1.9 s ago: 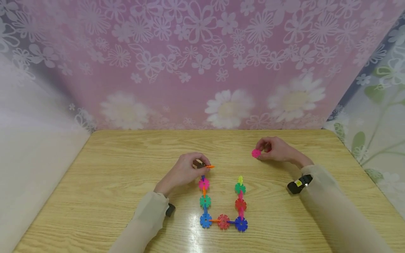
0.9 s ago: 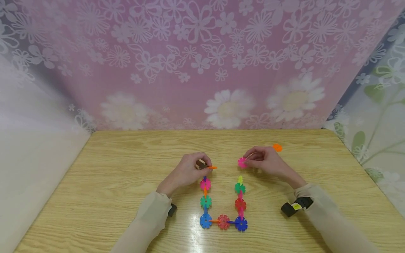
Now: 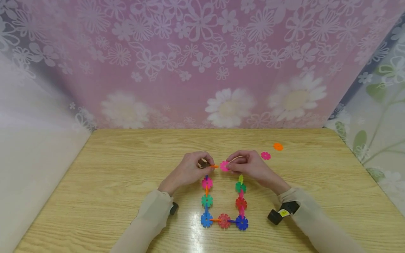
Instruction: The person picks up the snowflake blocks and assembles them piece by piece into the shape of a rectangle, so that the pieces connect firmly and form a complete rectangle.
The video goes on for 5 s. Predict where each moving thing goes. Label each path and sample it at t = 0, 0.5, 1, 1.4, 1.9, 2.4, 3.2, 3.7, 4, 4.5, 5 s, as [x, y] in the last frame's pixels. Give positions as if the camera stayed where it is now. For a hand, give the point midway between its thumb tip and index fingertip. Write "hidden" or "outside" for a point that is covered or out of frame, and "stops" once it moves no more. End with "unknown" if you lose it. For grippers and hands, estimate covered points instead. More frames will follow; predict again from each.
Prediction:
pink snowflake block: [225, 167] [222, 168] [222, 166] [221, 166] [220, 167] [219, 166] [218, 165] stops
right hand: [232, 164] [229, 165] [227, 163] [227, 162] [226, 163] [224, 162] [259, 152] [271, 155] [270, 156] [270, 157] [265, 159]

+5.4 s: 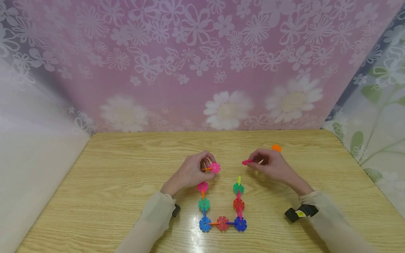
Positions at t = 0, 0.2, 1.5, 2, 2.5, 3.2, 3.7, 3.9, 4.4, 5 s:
magenta snowflake block: [247, 162] [241, 164] [225, 167] [225, 169] [225, 168] [222, 167] stops
right hand: [252, 164] [246, 166] [231, 169] [230, 171] [229, 170] [229, 169] [231, 169] [231, 168] [262, 152] [283, 148]

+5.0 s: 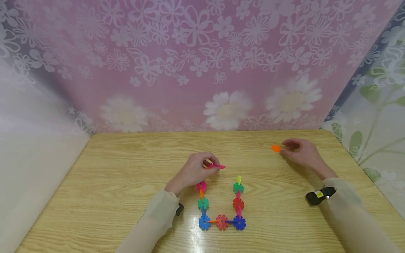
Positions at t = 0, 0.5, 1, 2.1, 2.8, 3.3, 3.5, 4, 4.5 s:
orange snowflake block: [276, 148] [276, 149] [276, 150] [248, 161] [232, 166] [229, 166] [229, 167] [228, 167] [224, 166]
right hand: [283, 148] [279, 149] [279, 151] [253, 159] [239, 163] [236, 164] [235, 165] [235, 164] [245, 174]

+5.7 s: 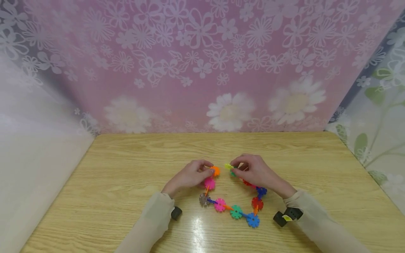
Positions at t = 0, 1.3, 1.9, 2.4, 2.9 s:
left hand: [219, 168] [217, 168] [217, 169] [212, 169] [209, 169]
right hand: [235, 169] [230, 172] [229, 172] [246, 166] [255, 170]

